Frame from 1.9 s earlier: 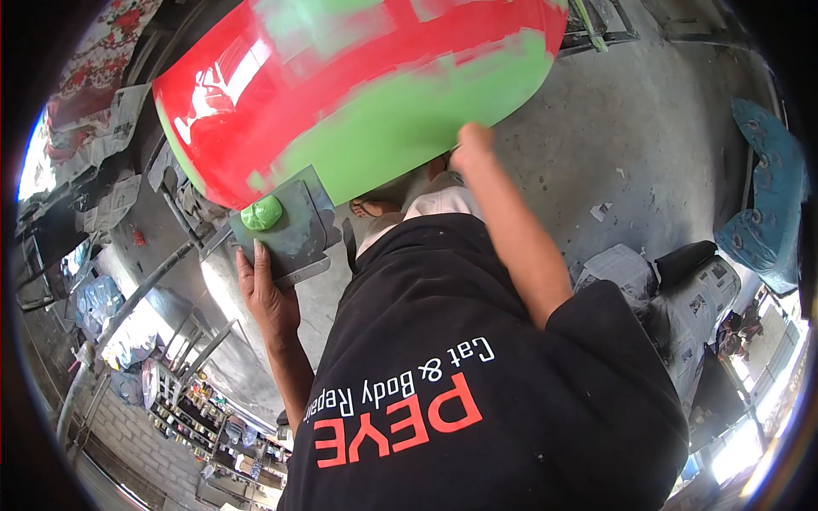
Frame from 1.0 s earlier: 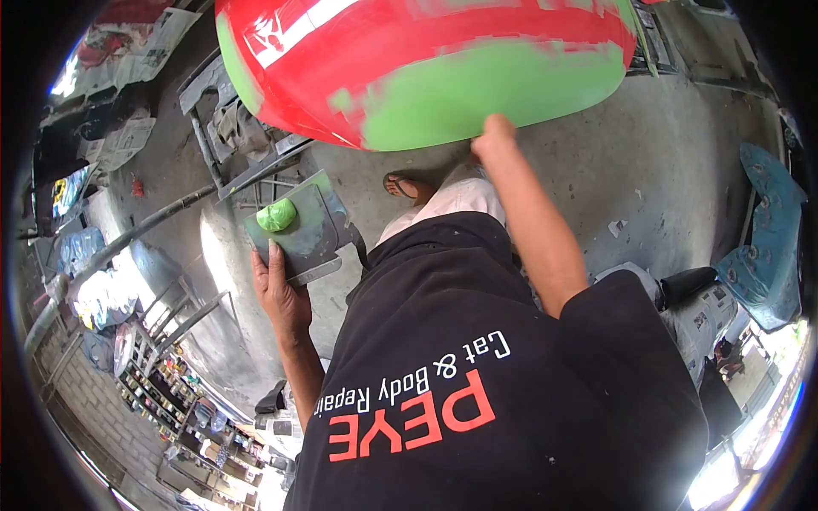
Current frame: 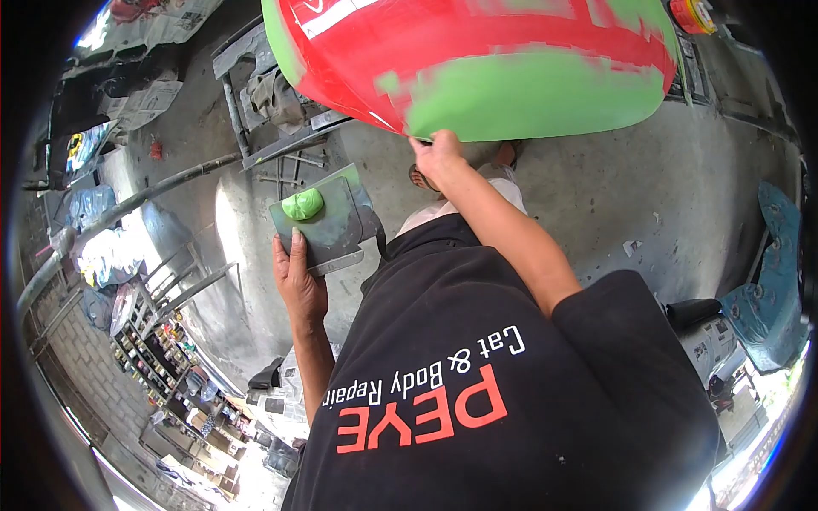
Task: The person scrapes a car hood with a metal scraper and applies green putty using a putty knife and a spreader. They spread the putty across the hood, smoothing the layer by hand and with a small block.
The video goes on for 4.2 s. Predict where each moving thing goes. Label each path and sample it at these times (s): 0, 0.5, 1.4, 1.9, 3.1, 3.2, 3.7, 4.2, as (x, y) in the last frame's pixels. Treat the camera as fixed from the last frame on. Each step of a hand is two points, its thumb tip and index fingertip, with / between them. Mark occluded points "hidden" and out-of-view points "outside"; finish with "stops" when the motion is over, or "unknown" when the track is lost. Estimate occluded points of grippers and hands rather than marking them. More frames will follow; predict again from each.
metal scraper plates with green putty: (325, 224) (331, 218) (354, 198) (376, 174) (494, 127) (491, 131) (484, 149) (463, 145)
small sanding block: (426, 141) (406, 137) (514, 133) (568, 137) (606, 37) (535, 32) (452, 11) (452, 11)
left hand: (294, 235)/(294, 216) (303, 229)/(303, 209) (326, 203)/(324, 183) (348, 179)/(341, 164) (476, 128)/(452, 114) (473, 135)/(449, 120) (467, 152)/(441, 139) (439, 147)/(422, 131)
right hand: (429, 127)/(433, 116) (419, 123)/(425, 115) (567, 113)/(569, 111) (581, 109)/(580, 107) (615, 42)/(610, 34) (547, 32)/(541, 20) (595, 81)/(620, 69) (623, 90)/(644, 100)

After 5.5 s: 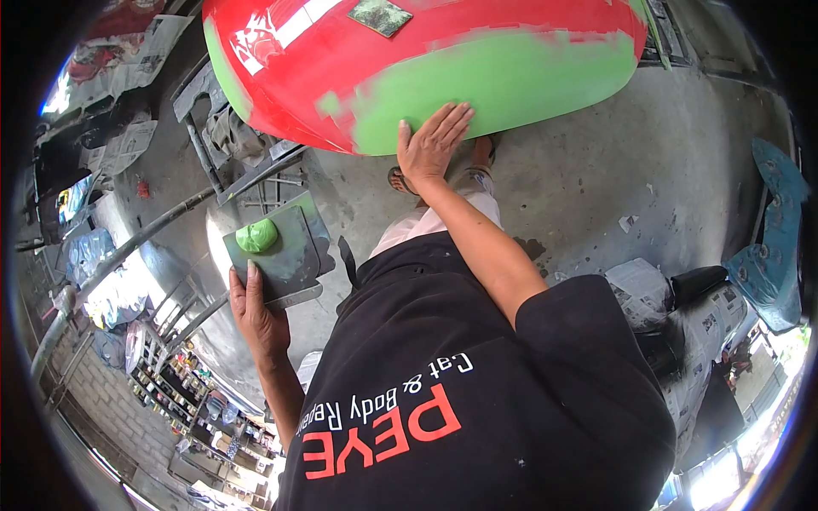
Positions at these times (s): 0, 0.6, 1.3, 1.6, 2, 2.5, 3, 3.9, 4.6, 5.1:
metal scraper plates with green putty: (277, 253) (280, 260) (280, 263) (283, 271) (280, 276) (278, 259) (287, 240) (373, 179) (308, 167) (333, 212)
thin metal putty spreader: hidden hidden hidden hidden hidden hidden hidden (432, 176) (459, 111) (447, 62)
left hand: (247, 268)/(248, 250) (251, 279)/(248, 258) (252, 282)/(248, 262) (253, 290)/(249, 268) (250, 295)/(246, 272) (249, 278)/(247, 256) (254, 258)/(253, 233) (334, 184)/(351, 164) (279, 179)/(282, 166) (304, 219)/(312, 208)

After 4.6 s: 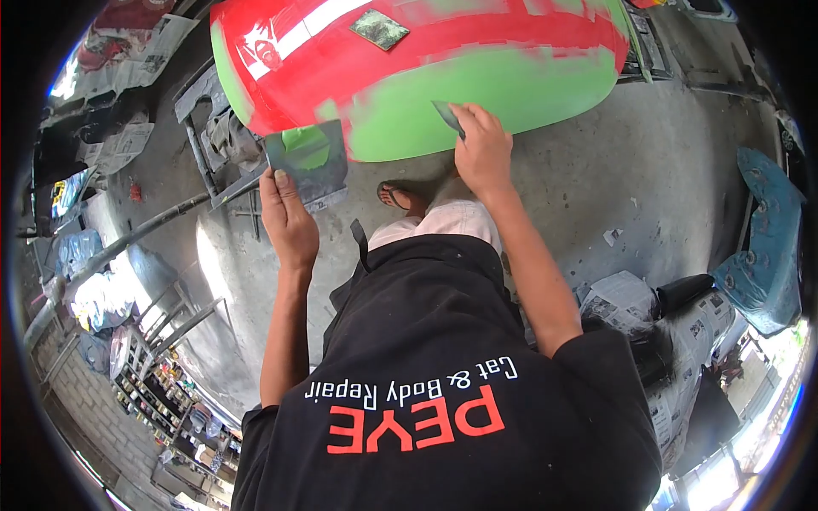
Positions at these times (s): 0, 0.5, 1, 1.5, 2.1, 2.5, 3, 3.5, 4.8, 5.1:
metal scraper plates with green putty: (308, 164) (329, 210) (333, 205) (340, 201) (348, 185) (370, 178) (393, 161) (417, 147) (366, 173) (359, 180)
thin metal putty spreader: (449, 119) (439, 75) (460, 157) (469, 72) (489, 153) (491, 70) (504, 150) (429, 157) (499, 143) (434, 78)
left hand: (281, 172)/(284, 162) (301, 215)/(308, 206) (306, 211)/(315, 204) (311, 204)/(322, 195) (318, 187)/(327, 177) (339, 178)/(348, 168) (366, 161)/(374, 151) (401, 155)/(397, 135) (344, 174)/(346, 163) (336, 184)/(337, 171)
right hand: (464, 132)/(453, 105) (436, 83)/(427, 74) (463, 172)/(448, 151) (478, 80)/(466, 60) (491, 168)/(482, 144) (501, 80)/(490, 57) (504, 169)/(499, 140) (447, 180)/(429, 135) (503, 157)/(496, 133) (428, 86)/(416, 65)

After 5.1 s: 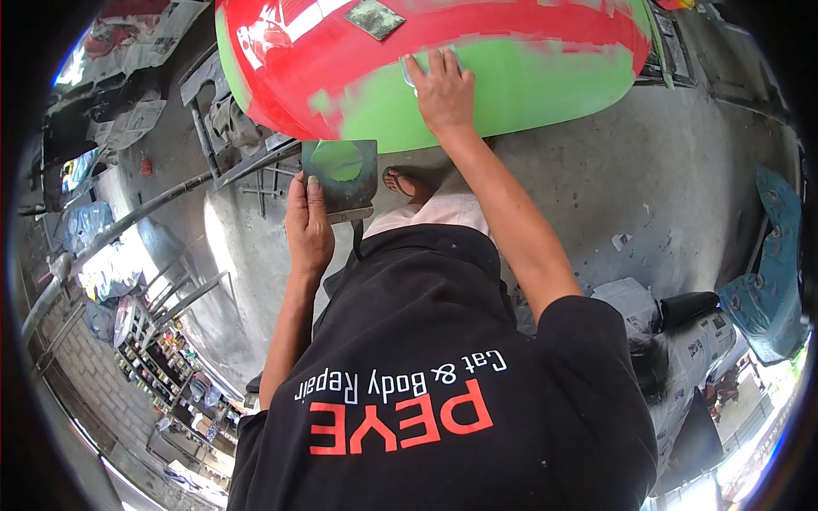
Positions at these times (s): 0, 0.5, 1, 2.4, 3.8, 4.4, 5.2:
metal scraper plates with green putty: (340, 176) (324, 186) (322, 183) (330, 184) (308, 183) (235, 206) (245, 231)
thin metal putty spreader: (429, 69) (435, 99) (454, 147) (465, 54) (385, 146) (311, 174) (218, 226)
left hand: (315, 181)/(320, 166) (300, 192)/(306, 178) (298, 189)/(304, 176) (308, 189)/(311, 175) (264, 190)/(274, 165) (232, 230)/(225, 206) (216, 241)/(222, 213)
right hand: (423, 78)/(411, 55) (433, 109)/(418, 88) (458, 166)/(437, 138) (471, 68)/(462, 46) (416, 136)/(379, 116) (317, 153)/(326, 133) (246, 226)/(208, 211)

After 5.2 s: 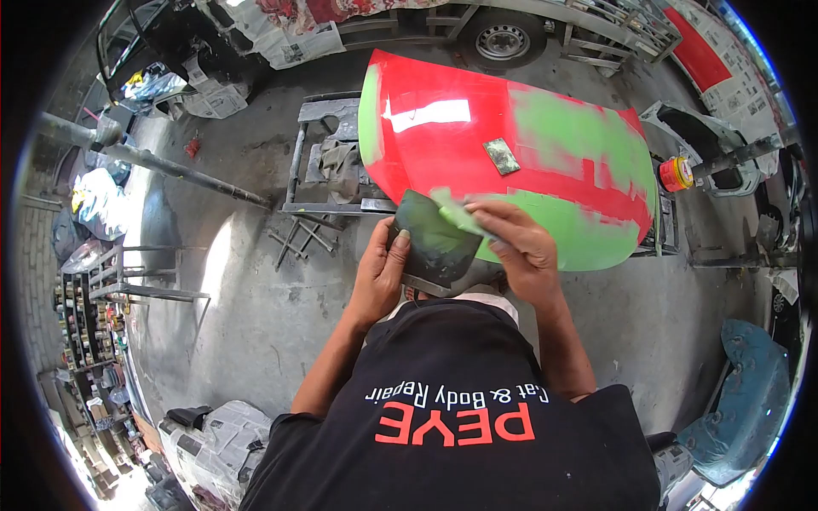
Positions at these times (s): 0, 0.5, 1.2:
metal scraper plates with green putty: (435, 243) (406, 233) (465, 249)
thin metal putty spreader: (468, 221) (486, 221) (492, 235)
left hand: (405, 234)/(413, 220) (377, 233)/(382, 218) (440, 233)/(444, 220)
right hand: (489, 234)/(481, 207) (498, 235)/(486, 213) (497, 213)/(491, 218)

